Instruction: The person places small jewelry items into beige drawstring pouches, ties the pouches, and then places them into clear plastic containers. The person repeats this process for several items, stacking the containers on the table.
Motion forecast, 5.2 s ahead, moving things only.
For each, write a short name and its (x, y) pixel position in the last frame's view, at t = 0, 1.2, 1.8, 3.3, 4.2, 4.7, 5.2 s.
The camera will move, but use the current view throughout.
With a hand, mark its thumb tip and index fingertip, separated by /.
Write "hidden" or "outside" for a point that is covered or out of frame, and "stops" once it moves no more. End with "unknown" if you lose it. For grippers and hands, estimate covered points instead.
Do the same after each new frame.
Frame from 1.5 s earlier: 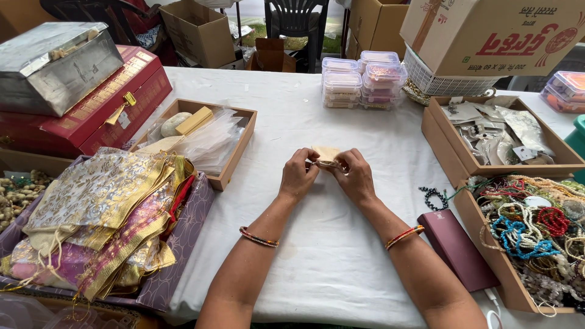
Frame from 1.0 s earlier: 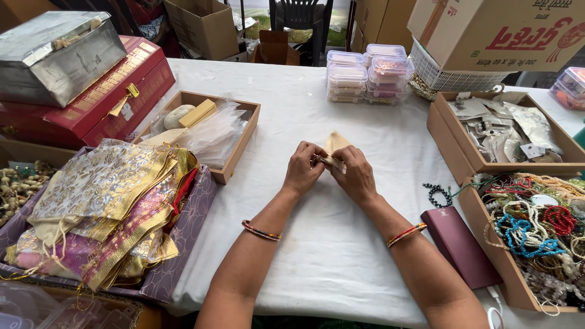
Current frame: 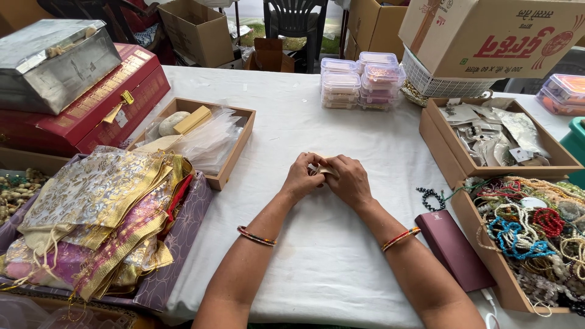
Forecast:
beige drawstring pouch: (323, 168) (325, 167) (321, 167) (320, 163) (326, 161) (331, 150) (327, 161)
left hand: (322, 175)/(325, 166) (315, 168)/(314, 168) (313, 174)/(316, 169) (314, 153)/(317, 147) (323, 156)/(313, 151) (317, 156)/(320, 147) (322, 156)/(319, 153)
right hand: (324, 173)/(325, 161) (325, 174)/(328, 166) (324, 178)/(329, 168) (329, 163)/(327, 157) (330, 160)/(332, 157) (338, 156)/(339, 151) (332, 162)/(337, 158)

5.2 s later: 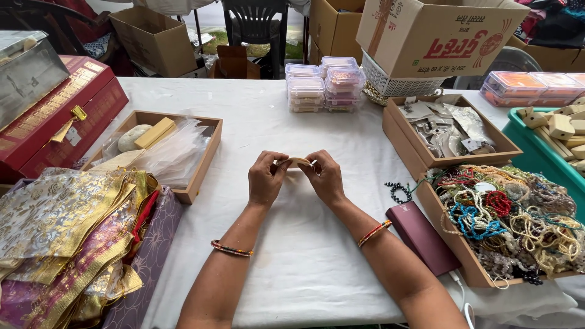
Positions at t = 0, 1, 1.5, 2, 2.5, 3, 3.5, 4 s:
beige drawstring pouch: (295, 164) (294, 153) (285, 152) (293, 158) (293, 178) (293, 176) (293, 168) (294, 166)
left hand: (289, 160)/(286, 157) (284, 155)/(287, 160) (277, 153)/(275, 156) (288, 159)/(288, 158) (291, 162)/(290, 162) (290, 166)/(290, 165) (288, 167)/(289, 163) (286, 167)/(286, 160)
right hand: (300, 164)/(304, 161) (295, 164)/(296, 159) (283, 185)/(290, 172) (289, 170)/(291, 168) (297, 165)/(302, 156) (295, 169)/(292, 164) (296, 169)/(296, 162) (300, 167)/(300, 161)

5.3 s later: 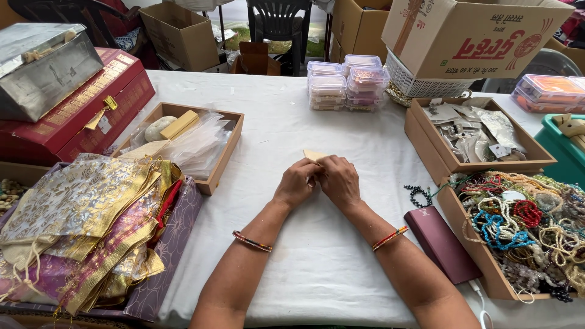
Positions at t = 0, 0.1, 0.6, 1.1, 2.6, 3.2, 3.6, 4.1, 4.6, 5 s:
beige drawstring pouch: (314, 157) (315, 158) (312, 160) (317, 176) (314, 160) (313, 173) (307, 171) (315, 175) stops
left hand: (314, 178)/(322, 170) (313, 177)/(321, 170) (314, 176)/(318, 173) (314, 175)/(313, 172) (304, 165)/(306, 155) (310, 166)/(309, 163) (303, 162)/(299, 163) (312, 165)/(311, 165) (314, 162)/(310, 159) (314, 165)/(313, 163)
right hand: (317, 168)/(321, 158) (316, 171)/(319, 165) (319, 170)/(320, 170) (321, 173)/(322, 170) (322, 169)/(318, 156) (318, 164)/(319, 164) (326, 159)/(327, 156) (320, 162)/(329, 148) (320, 165)/(321, 159) (320, 166)/(318, 161)

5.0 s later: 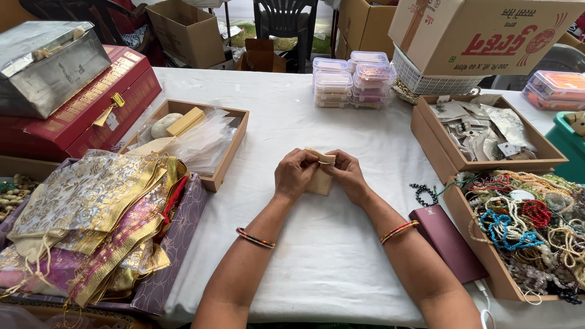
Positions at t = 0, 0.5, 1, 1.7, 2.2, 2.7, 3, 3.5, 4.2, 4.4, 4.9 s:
left hand: (318, 162)/(317, 159) (318, 167)/(306, 162) (323, 172)/(310, 168) (314, 177)/(312, 171) (313, 171)/(312, 166) (308, 175)/(310, 170) (315, 167)/(308, 155) (314, 173)/(313, 164) (276, 143)/(282, 135) (124, 147)/(110, 122) outside
right hand: (324, 163)/(322, 158) (321, 172)/(319, 164) (325, 167)/(326, 162) (321, 176)/(320, 171) (327, 174)/(321, 166) (324, 165)/(318, 162) (322, 168)/(320, 157) (317, 170)/(314, 165) (318, 163)/(313, 156) (318, 162)/(314, 156) (314, 161)/(311, 157)

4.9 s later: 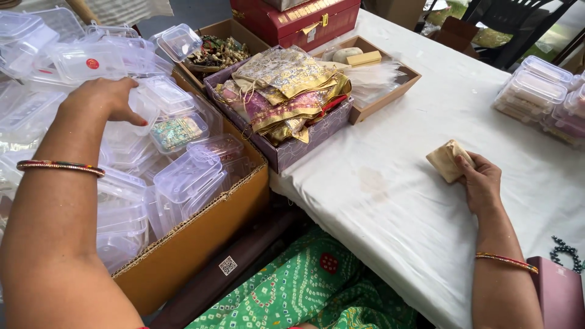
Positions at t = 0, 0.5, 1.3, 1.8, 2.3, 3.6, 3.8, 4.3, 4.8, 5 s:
beige drawstring pouch: (449, 161) (448, 161) (447, 176) (457, 169) (469, 160) (453, 164) stops
clear plastic container with red sticker: (128, 123) (326, 42) (474, 152) (497, 149) (474, 145) (458, 162) (459, 161) (461, 161) (459, 164) (459, 166)
left hand: (144, 128)/(132, 84) (321, 45)/(328, 12) (444, 157)/(468, 141) (479, 180)/(493, 134) (451, 130)/(457, 129) (444, 167)/(448, 142) (437, 169)/(455, 137) (439, 169)/(448, 156) (436, 165)/(441, 158) (442, 158)/(442, 158)
right hand: (459, 155)/(457, 151) (461, 156)/(459, 152) (466, 169)/(466, 164) (488, 174)/(530, 148) (470, 170)/(482, 146) (456, 175)/(462, 171) (455, 175)/(463, 170) (453, 177)/(463, 162) (458, 180)/(464, 174) (466, 180)/(462, 175)

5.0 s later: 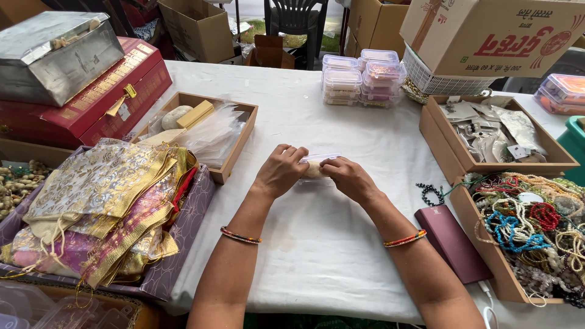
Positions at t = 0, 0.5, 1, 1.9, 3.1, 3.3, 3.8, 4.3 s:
clear plastic container with red sticker: (315, 168) (314, 171) (318, 167) (313, 165) (374, 122) (375, 113) stops
left hand: (302, 166)/(301, 166) (303, 180)/(298, 181) (310, 177)/(310, 169) (307, 167)/(302, 146) (311, 177)/(311, 159) stops
right hand: (328, 172)/(323, 170) (325, 184)/(324, 180) (321, 181)/(322, 174) (322, 169)/(334, 133) (383, 131)/(376, 126) (390, 126)/(378, 116) (379, 123)/(382, 110) (364, 121)/(371, 113)

